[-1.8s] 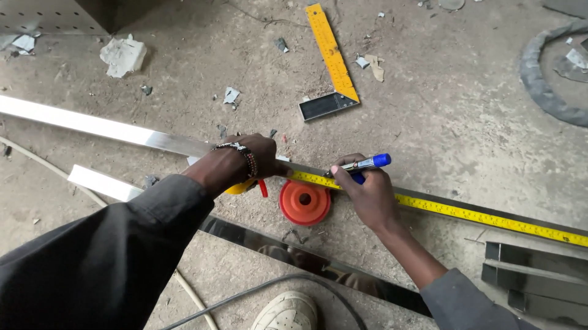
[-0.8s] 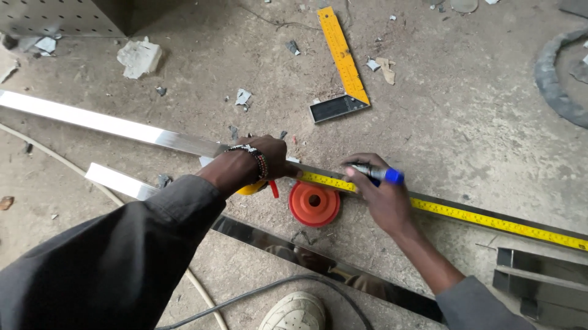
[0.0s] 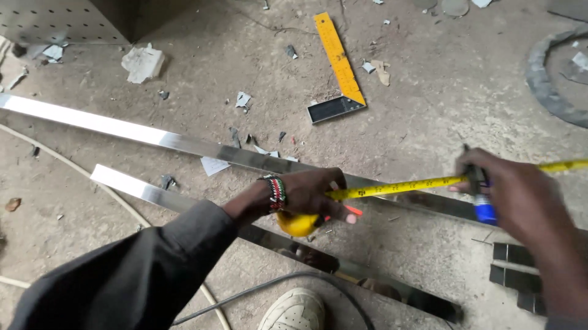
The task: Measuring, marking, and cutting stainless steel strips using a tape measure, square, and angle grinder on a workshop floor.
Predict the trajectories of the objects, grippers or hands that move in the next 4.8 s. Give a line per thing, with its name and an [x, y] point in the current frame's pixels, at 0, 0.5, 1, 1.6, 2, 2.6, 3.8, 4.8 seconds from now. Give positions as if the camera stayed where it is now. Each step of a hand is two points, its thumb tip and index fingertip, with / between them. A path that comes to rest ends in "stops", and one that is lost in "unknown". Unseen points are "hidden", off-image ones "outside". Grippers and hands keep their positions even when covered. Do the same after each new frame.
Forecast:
yellow tape measure: [298, 223] [271, 227] [256, 271] [264, 288] stops
blue marker pen: [479, 186] [450, 181] [419, 185] [362, 173] [326, 185] [336, 189] outside [561, 235]
blue marker cap: hidden [467, 176] [413, 217] [377, 221] [398, 189] [398, 201] [544, 240] outside
yellow try square with black handle: [345, 80] [345, 80] [345, 80] [345, 80] [345, 80] [345, 80] [355, 84] [497, 191]
left hand: [351, 221]/[342, 193] [322, 227]/[320, 193] [313, 233]/[304, 222] [385, 182]/[372, 183] [349, 195]/[353, 188] [371, 202]/[363, 195] [345, 133]/[345, 111] [426, 227]/[455, 210]
right hand: [469, 178]/[451, 169] [446, 187]/[432, 168] [395, 184]/[394, 178] [369, 237]/[367, 195] [393, 204]/[387, 181] [385, 214]/[383, 196] [549, 244]/[539, 231] outside/[582, 240]

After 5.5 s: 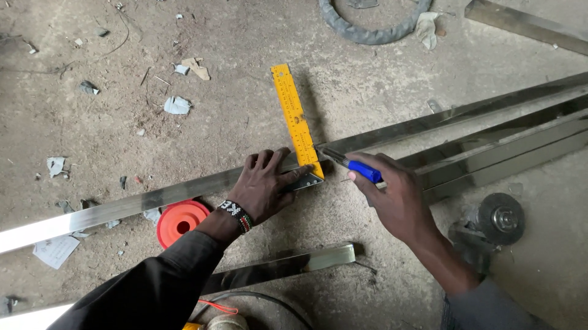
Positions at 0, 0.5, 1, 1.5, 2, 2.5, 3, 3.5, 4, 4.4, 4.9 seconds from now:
blue marker pen: [344, 161] [365, 131] [325, 162] [352, 124] [353, 165] [364, 157] [344, 169] [352, 148] [357, 124] [334, 161] [344, 126]
blue marker cap: [367, 171] [398, 149] [355, 159] [375, 143] [380, 170] [389, 163] hidden hidden hidden [355, 168] [372, 142]
yellow try square with black handle: [303, 145] [293, 152] [284, 164] [303, 157] [307, 165] [305, 166] [305, 170] [296, 158] [301, 157] [301, 158] [302, 164]
long stainless steel square tube: [234, 179] [234, 179] [235, 192] [236, 194] [236, 194] [236, 194] [234, 199] [235, 188] stops
left hand: [293, 192]/[309, 166] [281, 198]/[297, 171] [271, 213]/[290, 189] [284, 208]/[306, 182] [295, 209]/[308, 180] [291, 210]/[306, 181] [287, 222]/[307, 196] [288, 202]/[298, 178] [293, 197]/[300, 173] [291, 199]/[300, 173] [290, 206]/[296, 185]
right hand: [353, 176]/[349, 160] [383, 158]/[381, 136] [349, 174]/[348, 154] [383, 138]/[374, 148] [366, 169]/[360, 158] [376, 165]/[367, 155] [356, 178]/[359, 165] [353, 156]/[362, 152] [378, 146]/[374, 146] [347, 170]/[339, 159] [360, 158]/[365, 140]

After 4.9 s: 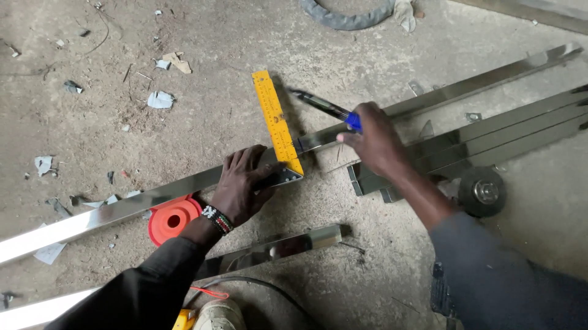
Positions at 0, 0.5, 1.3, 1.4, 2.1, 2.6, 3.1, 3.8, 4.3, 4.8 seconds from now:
yellow tape measure: [185, 320] [185, 320] [185, 320] [185, 320] [185, 320] [185, 320] [161, 329] hidden hidden outside
blue marker pen: [326, 107] [315, 131] [329, 127] [332, 138] [342, 152] [284, 169] [241, 209] [247, 175] [234, 172] [275, 169]
blue marker cap: [355, 122] [345, 137] [358, 132] [358, 140] [363, 146] [331, 167] [293, 198] [293, 192] [299, 201] [338, 141]
yellow try square with black handle: [283, 145] [287, 155] [284, 141] [284, 142] [282, 139] [208, 119] stops
left hand: [275, 189]/[281, 168] [276, 198]/[284, 177] [282, 184]/[288, 159] [282, 185]/[287, 160] [278, 186]/[285, 161] [188, 178]/[190, 161] [180, 315]/[170, 288] [286, 172]/[285, 164] [268, 166]/[265, 159] [261, 180]/[272, 160]
right hand: [343, 138]/[348, 120] [343, 161]/[339, 142] [355, 128]/[342, 123] [349, 139]/[338, 126] [351, 144]/[341, 131] [331, 170]/[318, 157] [298, 200]/[282, 197] [294, 194]/[287, 196] [297, 203]/[294, 200] [336, 149]/[333, 131]

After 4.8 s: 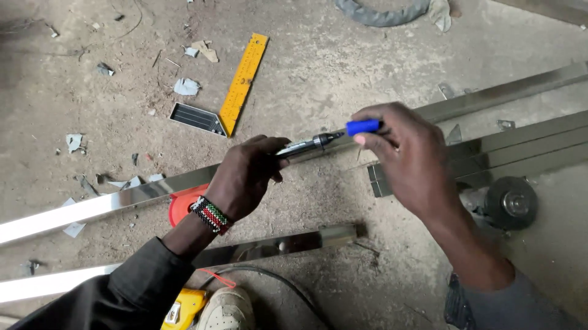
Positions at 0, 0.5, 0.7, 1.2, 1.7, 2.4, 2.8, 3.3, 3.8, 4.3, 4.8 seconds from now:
blue marker pen: [299, 148] [314, 150] [286, 118] [28, 129] stops
blue marker cap: [363, 127] [350, 150] [313, 108] [36, 105] stops
long stainless steel square tube: [213, 174] [213, 174] [213, 174] [213, 174] [213, 174] [265, 159] [254, 155] stops
grey angle grinder: [478, 234] [478, 234] [478, 234] [481, 251] [493, 210] [443, 213] [397, 200] [393, 197] [391, 197] [389, 184] [387, 175]
left hand: [280, 165]/[292, 146] [284, 158]/[297, 142] [259, 141]/[270, 122] [372, 274]/[376, 258] outside/[461, 243] [253, 171]/[251, 160] [254, 165]/[257, 155] [253, 166]/[257, 155] [261, 169]/[260, 155] [268, 176]/[264, 156] [270, 178]/[265, 158]
right hand: [358, 139]/[357, 121] [348, 159]/[338, 143] [369, 150]/[368, 113] [466, 247]/[473, 245] [493, 193]/[457, 171] [428, 196]/[431, 181] [379, 183]/[397, 138] [376, 182]/[391, 140] [371, 185]/[388, 143] [375, 175]/[381, 136] [368, 161]/[394, 115]

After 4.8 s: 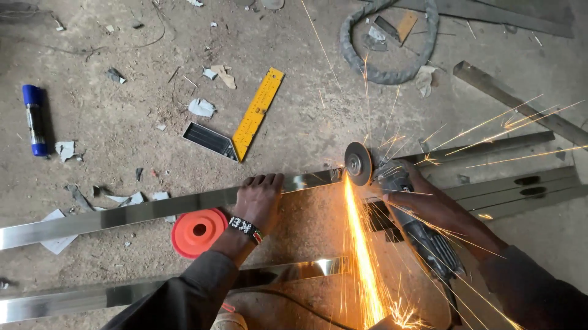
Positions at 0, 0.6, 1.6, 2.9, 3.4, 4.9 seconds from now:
long stainless steel square tube: [292, 183] [293, 187] [298, 187] [299, 190] [303, 191] [296, 184]
grey angle grinder: [412, 213] [413, 225] [420, 241] [417, 224] [423, 232] [421, 254]
left hand: [279, 201]/[278, 183] [282, 203]/[281, 186] [281, 197]/[288, 183] [288, 204]/[291, 188] [290, 203]/[294, 189] [285, 181]/[283, 184]
right hand: [386, 198]/[403, 161] [386, 206]/[398, 175] [393, 226]/[406, 184] [390, 207]/[405, 172] [389, 218]/[400, 176] [390, 237]/[405, 191]

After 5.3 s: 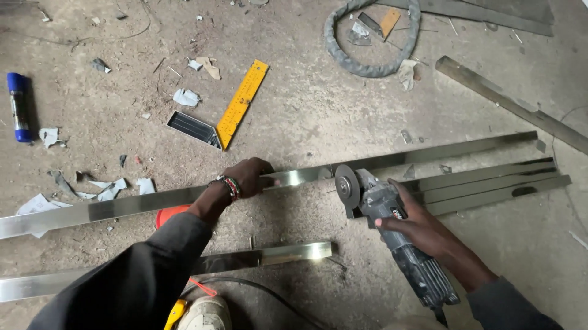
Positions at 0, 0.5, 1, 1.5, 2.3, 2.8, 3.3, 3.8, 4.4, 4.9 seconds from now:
long stainless steel square tube: [283, 179] [282, 186] [284, 188] [286, 188] [287, 187] [288, 187] [287, 186] [287, 188] stops
grey angle grinder: [400, 237] [402, 239] [398, 229] [396, 220] [399, 225] [400, 226] [412, 238] [404, 240] [400, 232] [398, 227]
left hand: [274, 183]/[273, 180] [271, 198]/[270, 180] [270, 200]/[271, 183] [272, 200]/[273, 181] [272, 195]/[274, 178] [273, 192]/[275, 172] [269, 193]/[278, 180] [270, 195]/[280, 180] stops
right hand: [370, 223]/[388, 181] [372, 225]/[390, 182] [357, 215]/[384, 178] [369, 206]/[387, 171] [380, 212]/[376, 180] [385, 211]/[387, 172] [392, 226]/[400, 180] [385, 230]/[389, 187] [381, 218]/[383, 186] [379, 214]/[381, 176]

